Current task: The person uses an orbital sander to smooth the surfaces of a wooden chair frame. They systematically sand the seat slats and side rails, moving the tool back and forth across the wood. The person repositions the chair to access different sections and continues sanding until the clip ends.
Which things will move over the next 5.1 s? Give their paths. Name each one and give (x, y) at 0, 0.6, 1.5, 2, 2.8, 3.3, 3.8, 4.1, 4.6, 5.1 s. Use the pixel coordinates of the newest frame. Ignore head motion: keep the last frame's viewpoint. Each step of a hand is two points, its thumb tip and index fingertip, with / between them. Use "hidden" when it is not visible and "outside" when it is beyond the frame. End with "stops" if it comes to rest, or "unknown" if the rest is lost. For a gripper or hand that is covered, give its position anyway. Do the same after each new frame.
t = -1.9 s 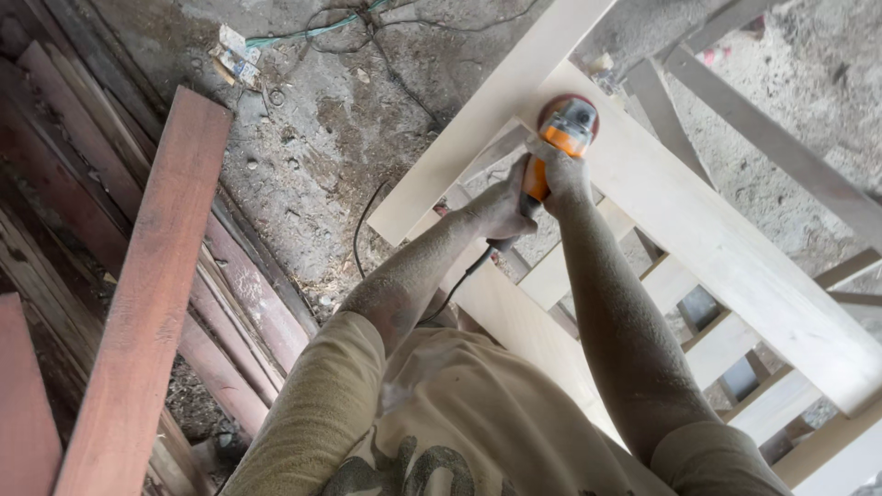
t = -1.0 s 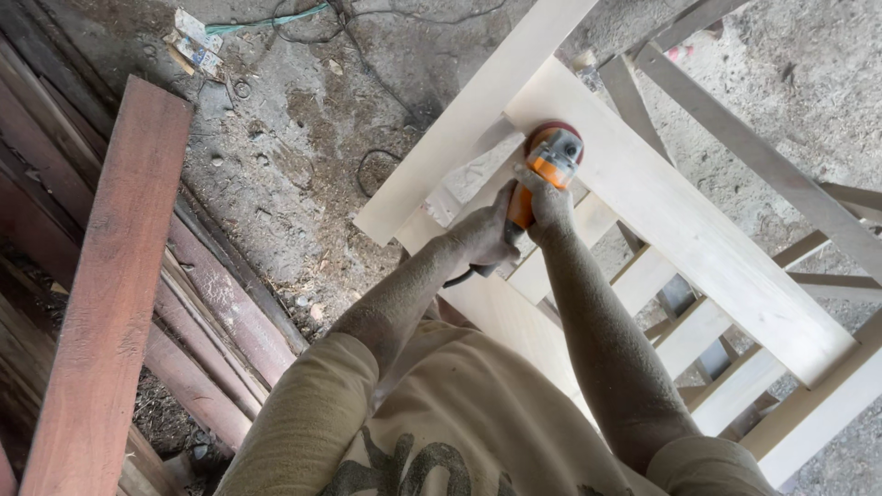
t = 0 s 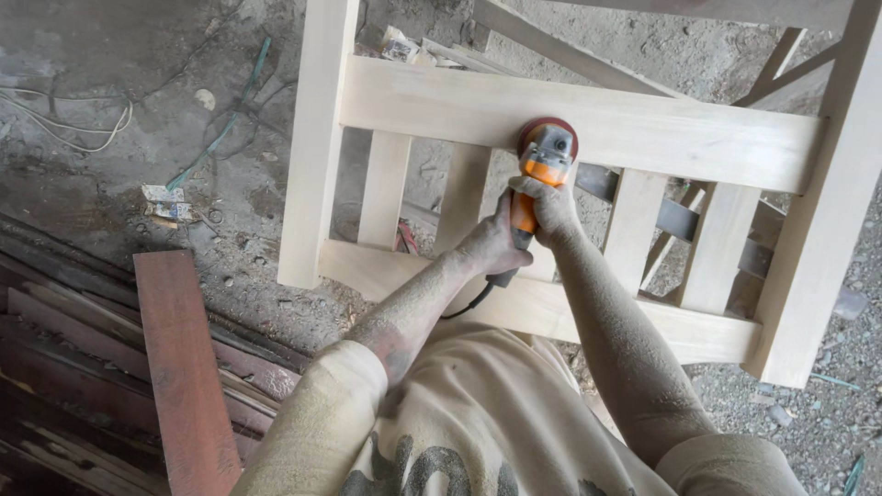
orange and grey disc sander: (537, 182) (527, 163) (620, 129) (805, 166) (528, 157) (565, 168) (773, 184) (730, 172) (779, 176) (697, 180)
left hand: (524, 258)/(502, 182) (520, 235)/(492, 164) (619, 207)/(586, 133) (771, 242)/(759, 157) (538, 224)/(498, 163) (566, 242)/(528, 173) (741, 262)/(728, 182) (723, 246)/(690, 172) (766, 258)/(730, 184) (710, 250)/(659, 188)
right hand: (517, 183)/(524, 169) (506, 162)/(510, 152) (601, 132)/(601, 123) (785, 161)/(776, 154) (508, 161)/(510, 147) (543, 175)/(548, 161) (754, 185)/(746, 173) (710, 172)/(701, 160) (760, 181)/(750, 169) (676, 186)/(667, 173)

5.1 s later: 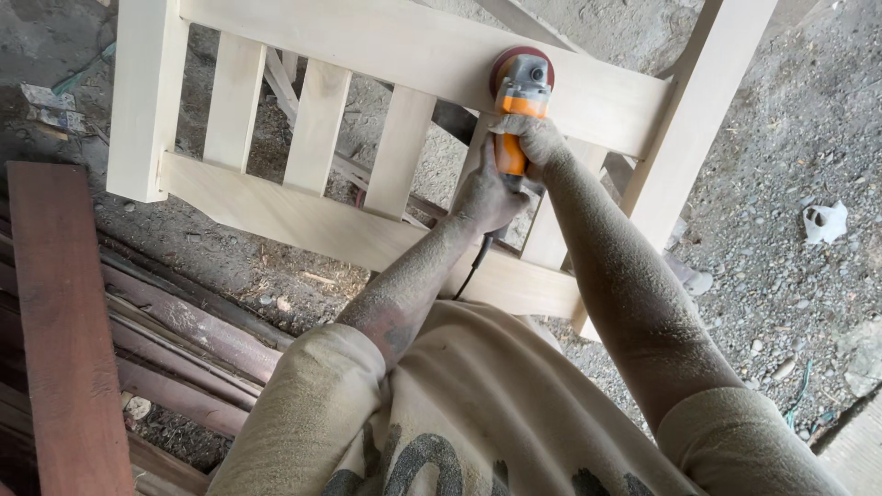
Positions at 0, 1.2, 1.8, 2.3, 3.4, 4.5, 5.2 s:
orange and grey disc sander: (517, 121) (479, 129) (614, 168) (563, 94) (356, 71) (410, 45) (345, 85)
left hand: (523, 196)/(482, 126) (493, 204)/(449, 139) (588, 241)/(577, 157) (539, 172)/(528, 88) (371, 149)/(329, 81) (416, 129)/(381, 51) (346, 167)/(318, 96)
right hand: (493, 124)/(498, 114) (453, 137)/(460, 121) (593, 163)/(596, 154) (539, 85)/(545, 76) (327, 77)/(340, 67) (383, 45)/(401, 32) (314, 89)/(330, 75)

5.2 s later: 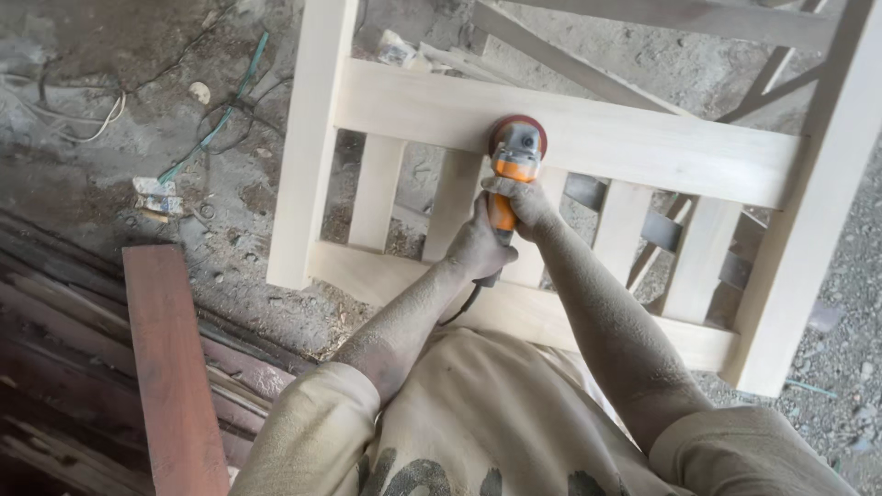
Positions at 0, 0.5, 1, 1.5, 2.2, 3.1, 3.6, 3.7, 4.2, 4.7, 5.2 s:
orange and grey disc sander: (510, 179) (758, 226) (679, 186) (669, 475) outside outside outside outside outside hidden hidden
black power cord: (462, 309) (462, 309) (462, 309) (462, 309) (462, 309) outside outside outside outside outside outside
left hand: (511, 252)/(480, 189) (715, 290)/(713, 212) (678, 252)/(646, 190) outside outside unknown
right hand: (486, 186)/(493, 171) (741, 215)/(737, 205) (657, 186)/(653, 171) (653, 476)/(638, 450) outside outside outside outside outside unknown

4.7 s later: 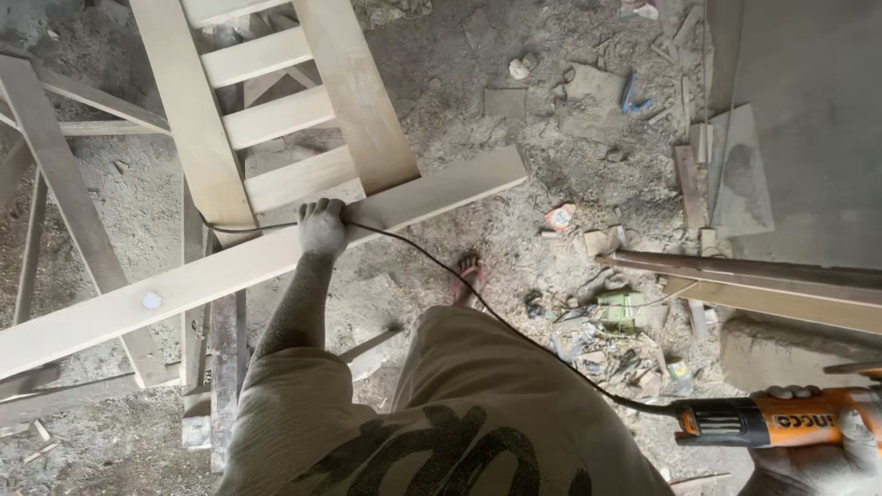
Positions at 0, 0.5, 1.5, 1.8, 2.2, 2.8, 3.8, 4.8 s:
orange and grey disc sander: (802, 419) (812, 77) outside outside outside (335, 10) outside (336, 104)
black power cord: (407, 241) (385, 167) (358, 250) (355, 248) (283, 234) (349, 191) (265, 277) (270, 300)
left hand: (348, 209)/(342, 205) (514, 134)/(492, 146) (492, 270)/(487, 271) (481, 227)/(477, 248) (314, 216)/(285, 236) (309, 161)/(292, 172) (268, 294)/(266, 298) (260, 314)/(261, 323)
right hand: (835, 415)/(808, 396) (835, 62)/(819, 56) outside outside outside (322, 28)/(312, 26) (320, 4)/outside (326, 122)/(324, 114)

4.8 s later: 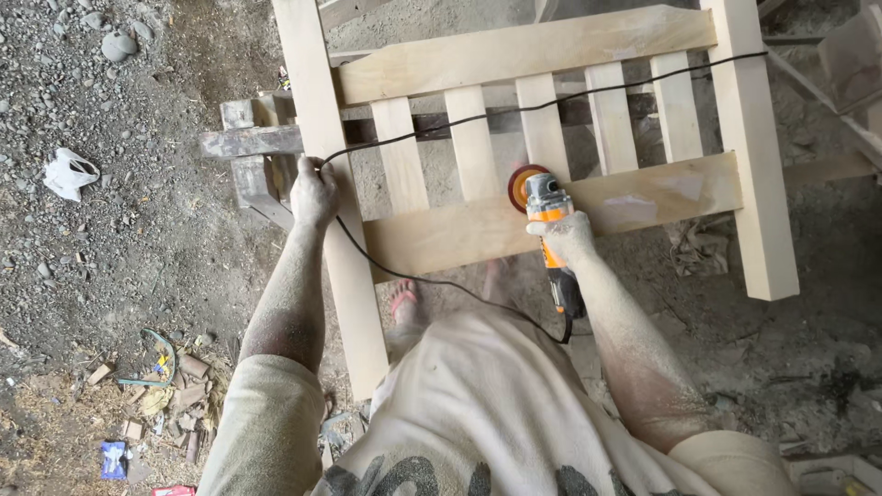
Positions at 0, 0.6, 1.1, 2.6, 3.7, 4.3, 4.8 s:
orange and grey disc sander: (551, 234) (524, 239) (586, 235) (392, 269) (573, 237) (417, 262) (441, 268)
black power cord: (358, 147) (352, 158) (355, 180) (161, 182) (310, 129) (307, 132) (314, 129)
left hand: (326, 165)/(317, 165) (330, 167)/(319, 169) (324, 216)/(331, 204) (65, 247)/(92, 204) (308, 179)/(308, 175) stops
right hand: (531, 225)/(541, 220) (501, 233)/(509, 225) (565, 228)/(573, 221) (368, 265)/(387, 256) (548, 222)/(556, 213) (395, 258)/(410, 250) (419, 268)/(435, 256)

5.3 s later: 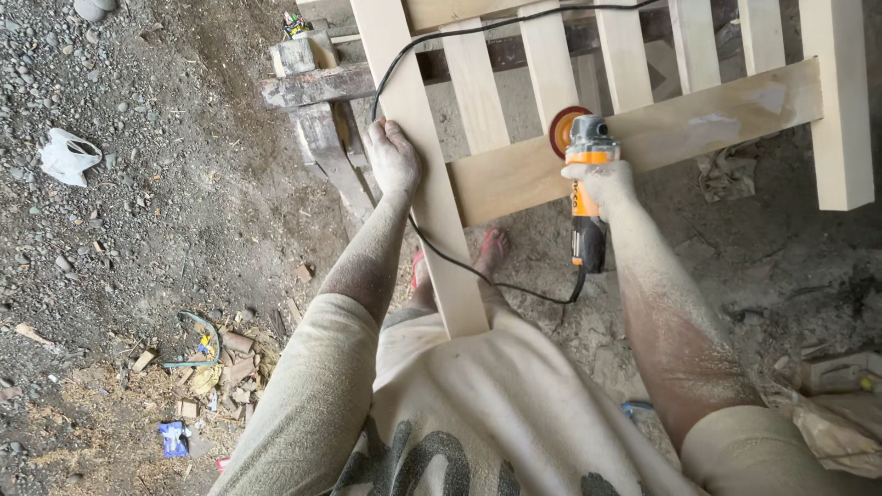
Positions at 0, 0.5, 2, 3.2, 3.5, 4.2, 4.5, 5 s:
orange and grey disc sander: (590, 182) (529, 205) (580, 182) (649, 198) (720, 177) (527, 232) (505, 245) (489, 235)
black power cord: (386, 76) (389, 70) (423, 81) (460, 59) (457, 71) (424, 145) (410, 179) (374, 122)
left hand: (388, 123)/(382, 119) (387, 126)/(381, 123) (447, 159)/(396, 107) (463, 159)/(417, 112) (469, 158)/(420, 115) (438, 250)/(408, 188) (405, 264)/(391, 203) (374, 218)/(392, 172)
right hand: (562, 172)/(574, 163) (506, 210)/(517, 198) (561, 190)/(573, 170) (629, 205)/(654, 180) (697, 165)/(705, 154) (505, 232)/(517, 218) (482, 245)/(492, 233) (467, 228)/(479, 219)

